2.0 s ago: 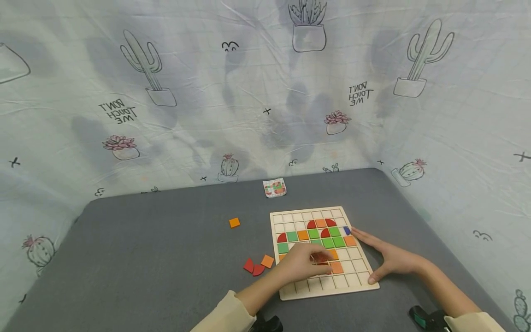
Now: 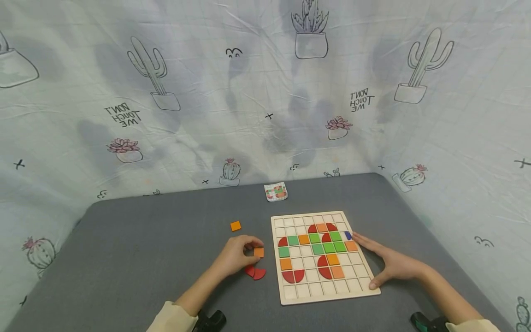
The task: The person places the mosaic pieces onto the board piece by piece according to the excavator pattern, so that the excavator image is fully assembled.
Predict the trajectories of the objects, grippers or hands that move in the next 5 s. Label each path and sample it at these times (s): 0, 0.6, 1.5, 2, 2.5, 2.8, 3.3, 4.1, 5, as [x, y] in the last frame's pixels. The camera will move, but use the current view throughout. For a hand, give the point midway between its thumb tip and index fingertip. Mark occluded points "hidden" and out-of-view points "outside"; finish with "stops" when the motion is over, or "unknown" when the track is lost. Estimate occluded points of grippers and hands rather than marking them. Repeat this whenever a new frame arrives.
light orange square tile: [259, 253] [259, 249] [292, 251] [331, 253] [344, 257] stops
left hand: [259, 255] [258, 253] [294, 255] [332, 257] [346, 262] [347, 260] [349, 259] [315, 253] [242, 234]

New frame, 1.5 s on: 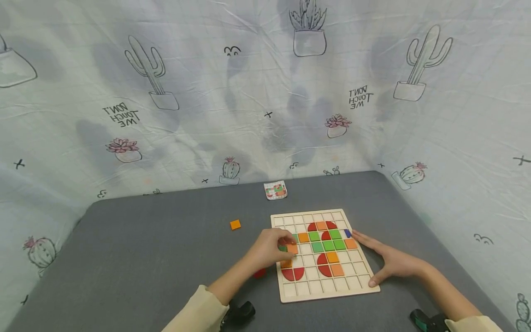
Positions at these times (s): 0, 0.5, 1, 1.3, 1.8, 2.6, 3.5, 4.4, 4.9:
light orange square tile: [292, 249] [330, 251] [343, 255] stops
bright orange square tile: [235, 224] [235, 224] [235, 224] [235, 224] [235, 224] [235, 224] [235, 226] [240, 234] [240, 241]
left hand: [294, 253] [332, 255] [346, 260] [347, 258] [348, 257] [315, 251] [241, 233] [239, 236] [240, 244]

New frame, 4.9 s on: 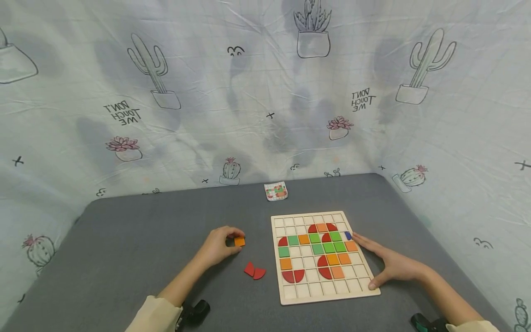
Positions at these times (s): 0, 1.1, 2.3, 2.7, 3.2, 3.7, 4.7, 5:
bright orange square tile: [240, 242] [271, 244] [345, 270] stops
left hand: [240, 245] [273, 248] [348, 275] [352, 277] [350, 272] [343, 267] [260, 260] [254, 266]

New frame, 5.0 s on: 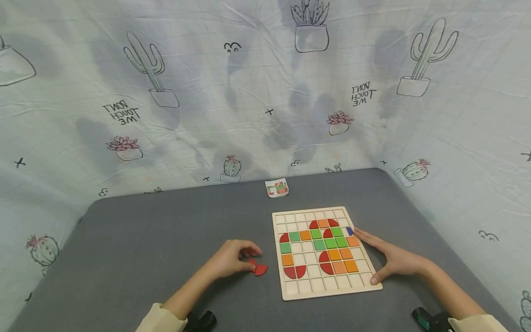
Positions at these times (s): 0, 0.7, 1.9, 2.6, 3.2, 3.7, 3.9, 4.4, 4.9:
red quarter-circle tile: [252, 263] [252, 253] [252, 252] [253, 248] [293, 246] [326, 252] [338, 253] [356, 252] [359, 253]
left hand: [255, 263] [251, 255] [251, 256] [254, 252] [295, 249] [329, 256] [342, 257] [360, 257] [361, 256]

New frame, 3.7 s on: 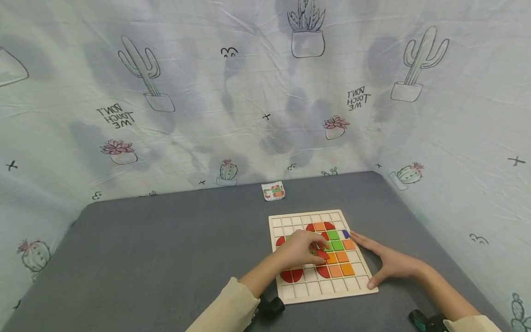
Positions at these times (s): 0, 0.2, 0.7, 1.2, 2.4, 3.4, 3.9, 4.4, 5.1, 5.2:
red quarter-circle tile: [323, 255] [334, 255] [352, 254] stops
left hand: [326, 258] [338, 259] [356, 259] [357, 258] [277, 259] [259, 278] stops

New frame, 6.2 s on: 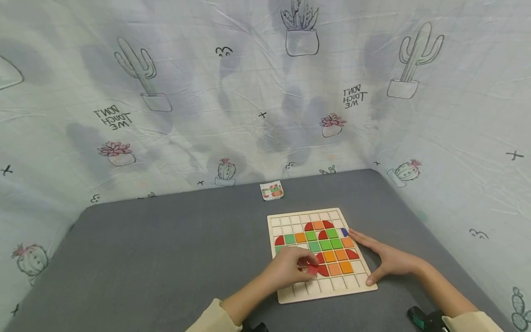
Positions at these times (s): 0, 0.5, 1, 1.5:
red quarter-circle tile: [313, 270] [350, 263] [357, 264] [356, 264]
left hand: [314, 274] [353, 269] [363, 269] [360, 268]

